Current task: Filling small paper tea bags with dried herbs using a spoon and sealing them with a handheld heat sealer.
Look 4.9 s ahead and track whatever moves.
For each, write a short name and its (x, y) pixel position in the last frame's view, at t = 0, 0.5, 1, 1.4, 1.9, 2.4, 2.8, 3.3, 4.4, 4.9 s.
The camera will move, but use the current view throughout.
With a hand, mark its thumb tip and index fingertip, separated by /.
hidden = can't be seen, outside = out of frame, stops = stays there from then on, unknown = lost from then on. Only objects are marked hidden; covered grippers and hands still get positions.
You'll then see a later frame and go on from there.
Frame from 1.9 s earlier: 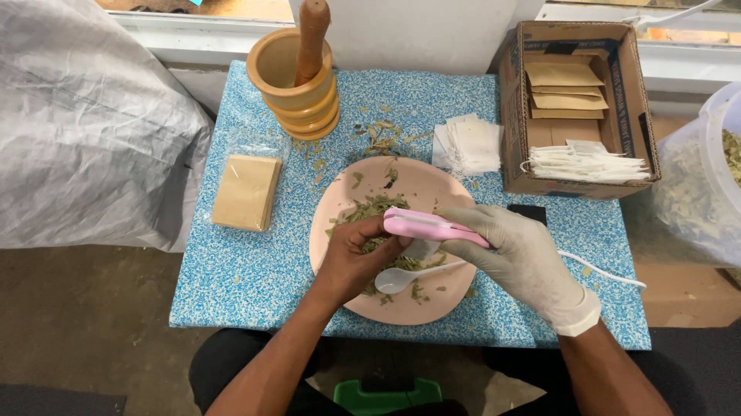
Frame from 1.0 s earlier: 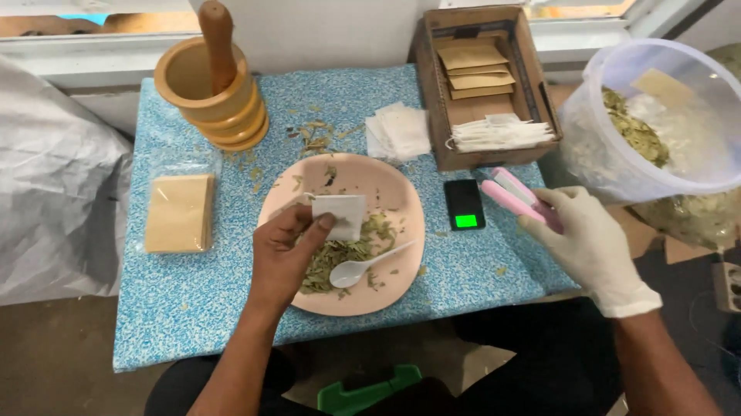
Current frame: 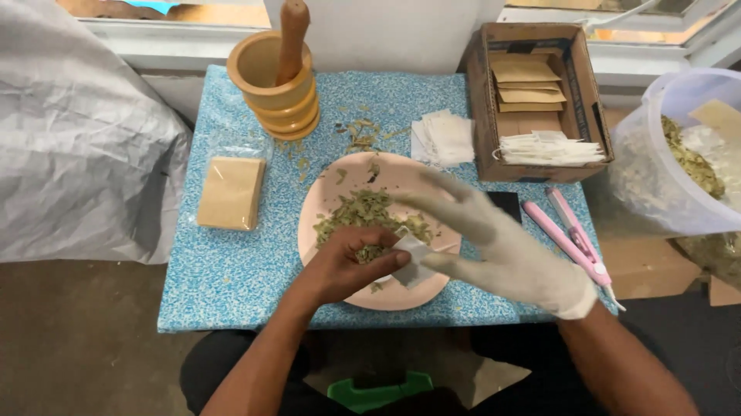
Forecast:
white paper tea bag: (411, 258) (397, 240) (432, 197) (560, 93) (553, 134) (549, 136) (550, 135) (538, 130) hidden hidden
white paper tea bag: hidden hidden hidden hidden hidden hidden hidden hidden (452, 136) (459, 115)
left hand: (405, 258)/(411, 260) (395, 244)/(398, 246) (391, 227)/(400, 202) (359, 202)/(368, 190) (354, 198)/(362, 189) (356, 199)/(364, 190) (351, 197)/(361, 187) (333, 183)/(348, 175) (331, 187)/(344, 179) (337, 193)/(349, 180)
right hand: (417, 258)/(393, 198) (404, 238)/(390, 193) (419, 202)/(409, 188) (577, 82)/(570, 88) (545, 134)/(533, 134) (541, 122)/(543, 142) (543, 120)/(544, 138) (535, 108)/(539, 130) (463, 149)/(468, 141) (470, 112)/(474, 105)

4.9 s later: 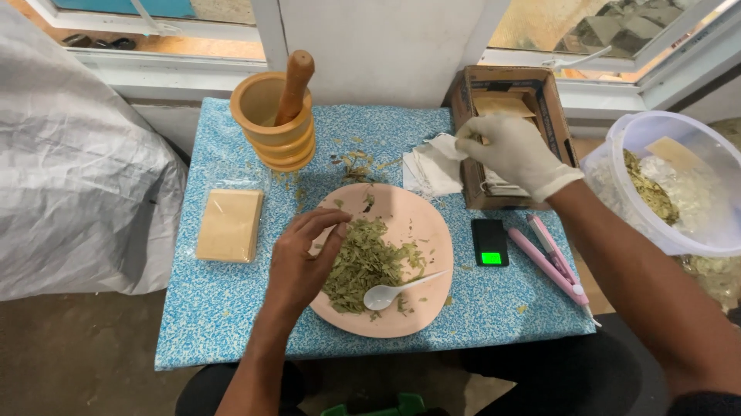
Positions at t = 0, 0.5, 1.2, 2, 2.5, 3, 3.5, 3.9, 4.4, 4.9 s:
white paper tea bag: (447, 149) (384, 244) (372, 248) (376, 249) (357, 255) (357, 263) (354, 253) (342, 246) (333, 242) (333, 245)
white plastic spoon: (394, 292) (394, 292) (394, 292) (394, 292) (394, 292) (394, 292) (394, 292) (391, 291) (396, 299) (385, 310)
left hand: (339, 227)/(350, 215) (388, 264)/(371, 220) (365, 242)/(371, 218) (379, 264)/(378, 217) (381, 277)/(375, 223) (376, 281)/(375, 252) (366, 271)/(363, 245) (360, 263)/(351, 235) (352, 259)/(346, 231) (354, 261)/(344, 233)
right hand: (458, 146)/(460, 140) (383, 252)/(382, 247) (387, 234)/(386, 235) (384, 251)/(380, 245) (372, 253)/(368, 250) (368, 268)/(361, 265) (416, 253)/(411, 243) (412, 293)/(416, 274) (423, 297)/(423, 292) (411, 304)/(410, 302)

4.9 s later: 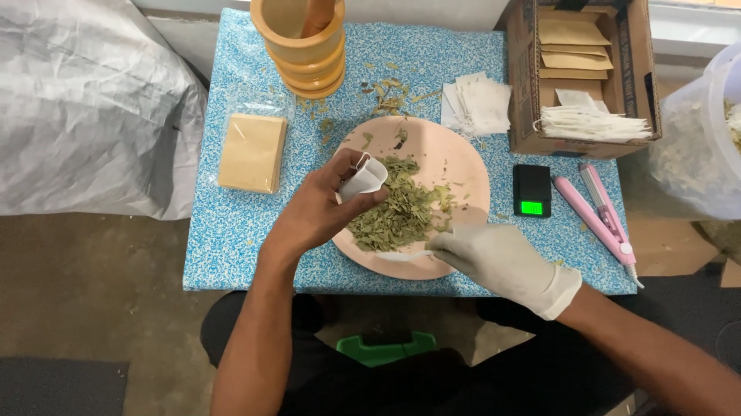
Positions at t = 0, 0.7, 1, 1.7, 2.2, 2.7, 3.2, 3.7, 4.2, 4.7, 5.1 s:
white paper tea bag: (362, 180) (363, 186) (367, 189) (388, 209) (390, 209) (387, 194) (374, 184) (382, 188) (391, 193) stops
white plastic spoon: (411, 254) (416, 231) (432, 217) (455, 195) (432, 196) (400, 181) (460, 151) (447, 191) (429, 202) stops
left hand: (385, 198)/(375, 169) (384, 206)/(376, 179) (390, 210)/(380, 181) (404, 231)/(397, 208) (400, 230)/(397, 202) (397, 216)/(392, 174) (398, 198)/(383, 171) (396, 206)/(393, 167) (399, 212)/(397, 175) stops
right hand: (440, 250)/(438, 248) (433, 227)/(444, 230) (455, 220)/(468, 218) (494, 195)/(485, 183) (494, 158)/(490, 189) (475, 146)/(469, 205) (500, 127)/(510, 137) (473, 186)/(478, 188) (441, 193)/(438, 178) (419, 189)/(416, 178) (425, 171)/(420, 165)

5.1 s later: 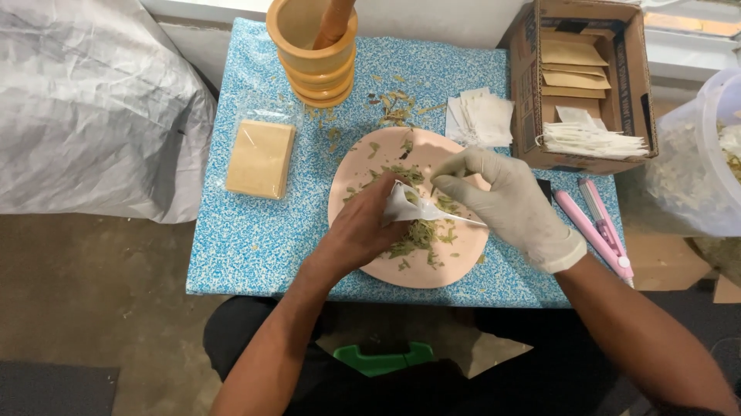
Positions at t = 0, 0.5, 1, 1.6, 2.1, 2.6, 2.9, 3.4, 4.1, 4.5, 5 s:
white paper tea bag: (402, 203) (365, 180) (364, 178) (365, 179) (369, 181) (378, 187) (392, 198) (395, 201) (405, 207) stops
white plastic spoon: (440, 215) (440, 215) (431, 210) (451, 194) (434, 176) (452, 181) (467, 172) (468, 171) (466, 187) (444, 194) (443, 195)
left hand: (405, 224)/(406, 189) (379, 199)/(372, 160) (382, 197)/(373, 157) (384, 197)/(375, 160) (386, 200)/(378, 164) (394, 206)/(384, 173) (399, 221)/(391, 186) (400, 223)/(394, 186) (408, 228)/(398, 211) (412, 236)/(400, 215) (417, 235)/(404, 201)
right hand: (435, 182)/(431, 175) (411, 134)/(416, 135) (442, 213)/(439, 204) (471, 195)/(477, 198) (453, 170)/(452, 175) (463, 181)/(463, 177) (488, 172)/(484, 168) (494, 175)/(490, 169) (492, 180)/(478, 170) (461, 179)/(460, 177) (485, 171)/(470, 216)

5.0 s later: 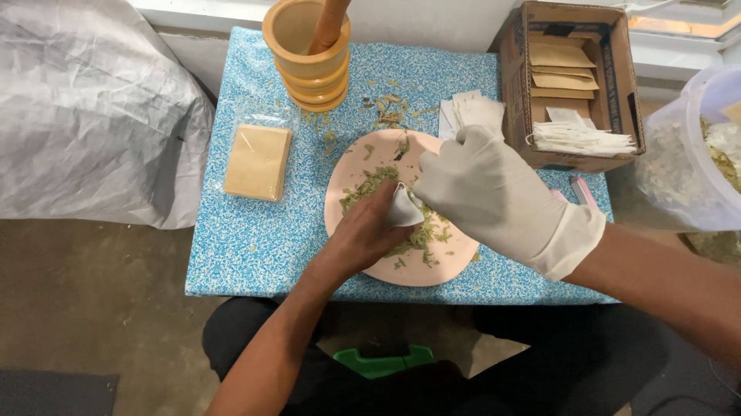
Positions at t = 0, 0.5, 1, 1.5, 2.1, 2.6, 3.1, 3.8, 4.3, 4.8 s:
white paper tea bag: (404, 208) (404, 204) (403, 202) (364, 178) (380, 185) (382, 187) (384, 189) (403, 204) stops
white plastic spoon: (433, 184) (431, 181) (425, 187) (458, 173) (435, 192) (442, 204) (432, 197) (453, 170) (428, 185) (430, 169)
left hand: (413, 231)/(401, 199) (416, 226)/(398, 197) (416, 222)/(397, 195) (384, 196)/(366, 163) (395, 204)/(381, 170) (399, 207)/(385, 174) (398, 210)/(385, 177) (410, 227)/(401, 195) (413, 224)/(401, 183) (414, 218)/(400, 187)
right hand: (477, 166)/(463, 209) (501, 144)/(493, 191) (472, 156)/(476, 185) (484, 161)/(481, 162) (456, 189)/(458, 188) (460, 189)/(456, 195) (454, 191)/(448, 189) (490, 166)/(473, 157) (486, 152)/(481, 180) (470, 148)/(489, 164)

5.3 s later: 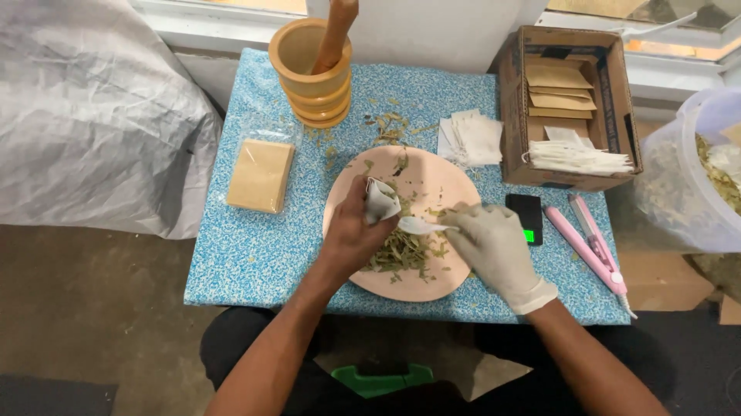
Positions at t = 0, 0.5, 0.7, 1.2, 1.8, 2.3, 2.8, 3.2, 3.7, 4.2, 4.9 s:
white paper tea bag: (381, 201) (404, 212) (425, 203) (429, 208) (441, 220) (549, 194) (539, 198) (543, 196) (543, 197) (542, 197) (518, 197)
left hand: (397, 216)/(381, 183) (425, 219)/(407, 201) (436, 230)/(419, 177) (425, 216)/(427, 211) (422, 215)/(428, 206) (399, 204)/(392, 158) (399, 205)/(395, 161) (398, 207)/(394, 164) (399, 207)/(395, 163) (400, 207)/(396, 163) (426, 225)/(432, 194)
right hand: (443, 233)/(445, 226) (426, 214)/(422, 209) (446, 203)/(444, 190) (446, 207)/(440, 198) (459, 211)/(454, 201) (567, 194)/(571, 185) (560, 192)/(565, 184) (551, 197)/(562, 186) (553, 199)/(563, 189) (553, 197)/(563, 189) (540, 196)/(533, 187)

